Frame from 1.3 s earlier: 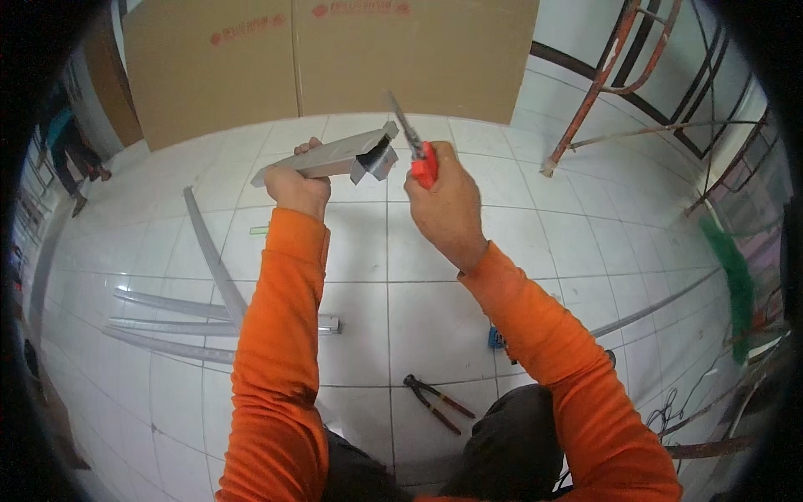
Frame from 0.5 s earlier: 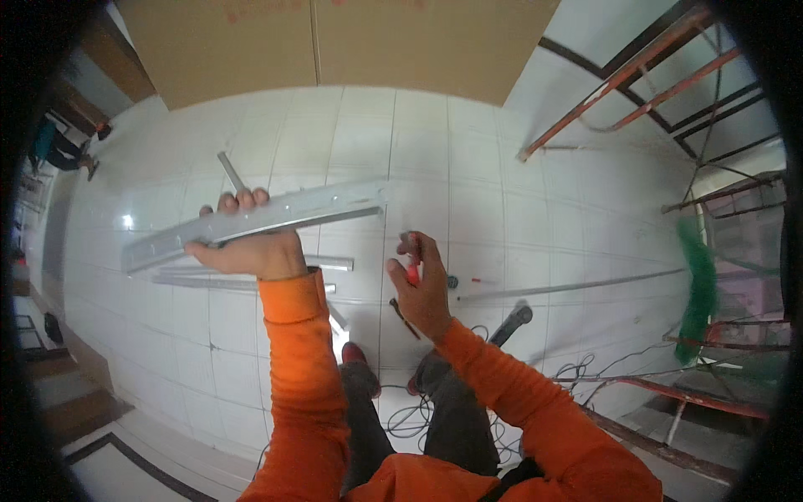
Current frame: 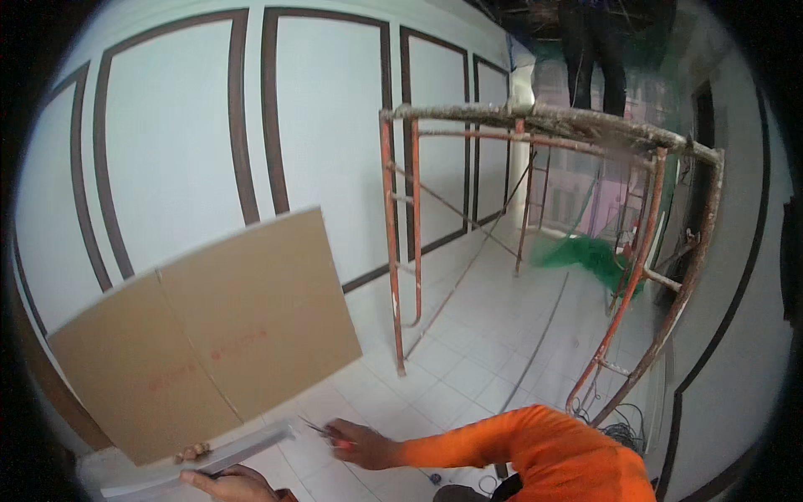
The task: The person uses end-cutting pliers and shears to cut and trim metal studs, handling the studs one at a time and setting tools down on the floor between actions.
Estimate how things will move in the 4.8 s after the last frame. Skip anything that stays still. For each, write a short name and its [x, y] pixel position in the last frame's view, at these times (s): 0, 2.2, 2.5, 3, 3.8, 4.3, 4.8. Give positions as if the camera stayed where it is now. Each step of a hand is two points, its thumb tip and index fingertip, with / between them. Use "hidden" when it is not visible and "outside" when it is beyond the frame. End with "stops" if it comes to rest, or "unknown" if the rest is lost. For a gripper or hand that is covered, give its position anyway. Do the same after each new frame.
red-handled shears: [331, 438] outside outside outside outside outside outside
left hand: [180, 481]/[175, 455] [509, 236]/[522, 229] [515, 364]/[539, 362] unknown
right hand: [333, 453]/[327, 435] outside outside outside outside outside outside

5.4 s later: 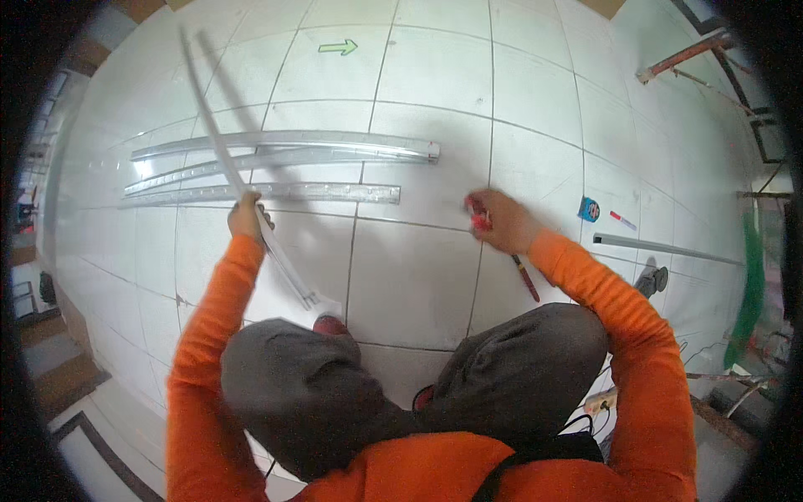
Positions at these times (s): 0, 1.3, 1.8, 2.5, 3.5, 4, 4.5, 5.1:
red-handled shears: [478, 213] [455, 294] stops
end-cutting pliers: [524, 276] [520, 238] [431, 238] [390, 191] [390, 183] [373, 190] [383, 174] [394, 147]
long silver metal stud: [233, 178] [160, 316] stops
long silver metal stud: [261, 192] [261, 192] [225, 206] [156, 23] outside outside outside outside
left hand: [259, 195]/[260, 199] [282, 182]/[289, 199] [193, 202]/[202, 211] unknown
right hand: [472, 227]/[472, 203] [521, 259]/[520, 243] [425, 264]/[402, 241] [388, 240]/[369, 216] [390, 225]/[355, 179] [383, 219]/[351, 178] [387, 205]/[368, 162] [395, 170]/[403, 154]

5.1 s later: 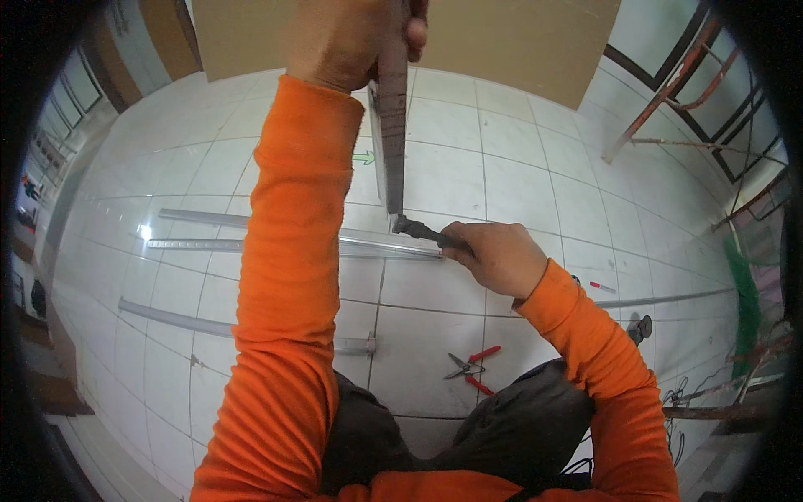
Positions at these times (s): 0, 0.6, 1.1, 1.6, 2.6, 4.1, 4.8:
end-cutting pliers: [439, 238] [471, 231] [477, 251] [484, 259] [474, 250] [486, 227] [526, 218]
long silver metal stud: [393, 63] [553, 47] [369, 26] [300, 31] [322, 36] [277, 38] [296, 53]
left hand: outside [624, 55]/[584, 3] outside outside outside outside [192, 22]/[233, 17]
right hand: [450, 249]/[452, 241] [482, 243]/[488, 235] [472, 262]/[463, 263] [481, 259]/[459, 255] [460, 251]/[460, 262] [478, 235]/[468, 224] [531, 237]/[470, 196]

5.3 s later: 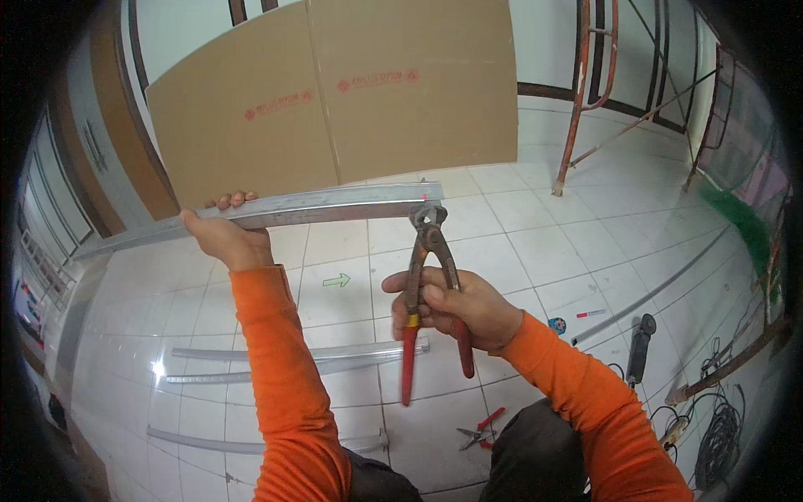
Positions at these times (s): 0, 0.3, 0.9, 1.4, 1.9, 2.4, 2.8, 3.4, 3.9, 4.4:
end-cutting pliers: [434, 284] [445, 272] [445, 254] [430, 280] [428, 301] [429, 281] [425, 324] [487, 171] [420, 132] [414, 243]
long silver metal stud: [257, 212] [254, 211] [259, 210] [249, 216] [237, 217] [236, 218] [217, 211] [178, 214] [279, 182] [274, 203]
left hand: [186, 208]/[212, 205] [174, 215]/[197, 208] [183, 217]/[205, 208] [177, 209]/[199, 205] [169, 212]/[191, 202] [164, 213]/[186, 205] [191, 197]/[212, 196] [185, 181]/[170, 178] [210, 221]/[215, 195] [202, 184]/[196, 150]
right hand: [429, 284]/[387, 286] [420, 291]/[409, 278] [418, 265]/[418, 270] [416, 292]/[396, 290] [415, 308]/[400, 305] [415, 287]/[403, 297] [410, 330]/[393, 323] [449, 194]/[459, 164] [436, 148]/[407, 85] [408, 271]/[415, 242]

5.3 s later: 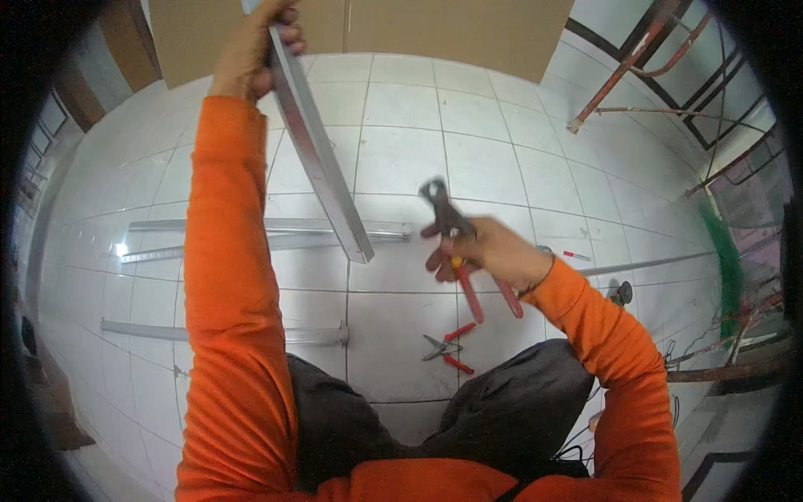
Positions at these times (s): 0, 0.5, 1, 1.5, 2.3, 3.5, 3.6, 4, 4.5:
end-cutting pliers: [459, 238] [421, 285] [417, 279] [410, 286] [440, 268] [407, 262] [412, 257] [429, 261] [434, 252]
long silver metal stud: [291, 88] [256, 95] [288, 100] [345, 103] [277, 88] [296, 107] [307, 105] [369, 109] [315, 76]
left hand: outside/[279, 10] [229, 37]/[236, 37] [268, 7]/[265, 19] outside outside outside outside outside outside
right hand: [442, 234]/[433, 232] [424, 304]/[398, 286] [424, 294]/[405, 276] [416, 304]/[433, 297] [429, 276]/[417, 275] [408, 272]/[408, 253] [414, 267]/[419, 247] [434, 272]/[451, 263] [435, 268]/[434, 260]

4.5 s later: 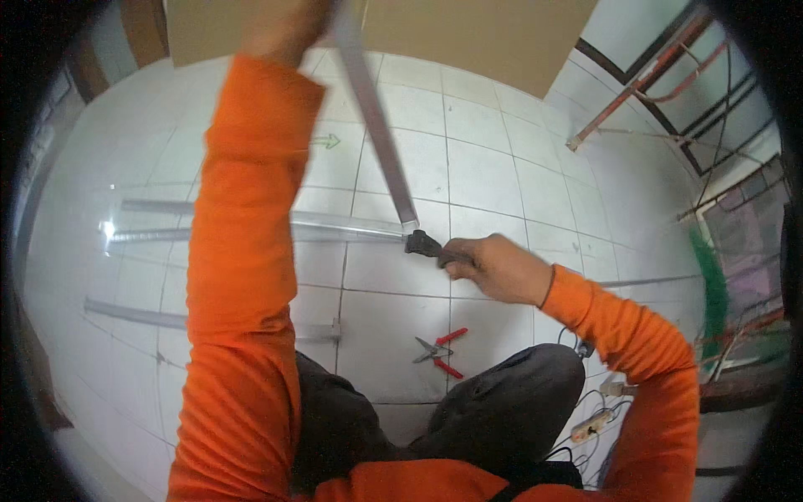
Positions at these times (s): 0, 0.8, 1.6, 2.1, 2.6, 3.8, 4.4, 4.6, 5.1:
end-cutting pliers: [447, 255] [492, 178] [536, 182] [548, 169] [542, 154] [495, 146] [525, 71] [532, 60] [557, 90]
long silver metal stud: [355, 63] [277, 27] [273, 16] outside [272, 3] [280, 13] [271, 17] [271, 17] [258, 15]
left hand: outside [203, 0]/[210, 1] outside outside outside [203, 26]/[208, 25] [205, 34]/[215, 28] [202, 33]/[211, 26] [173, 32]/[187, 24]
right hand: [448, 270]/[445, 262] [490, 174]/[431, 159] [542, 149]/[465, 159] [528, 138]/[513, 191] [515, 134]/[496, 178] [492, 125]/[438, 120] [547, 40]/[455, 42] [561, 28]/[462, 31] [586, 51]/[485, 83]

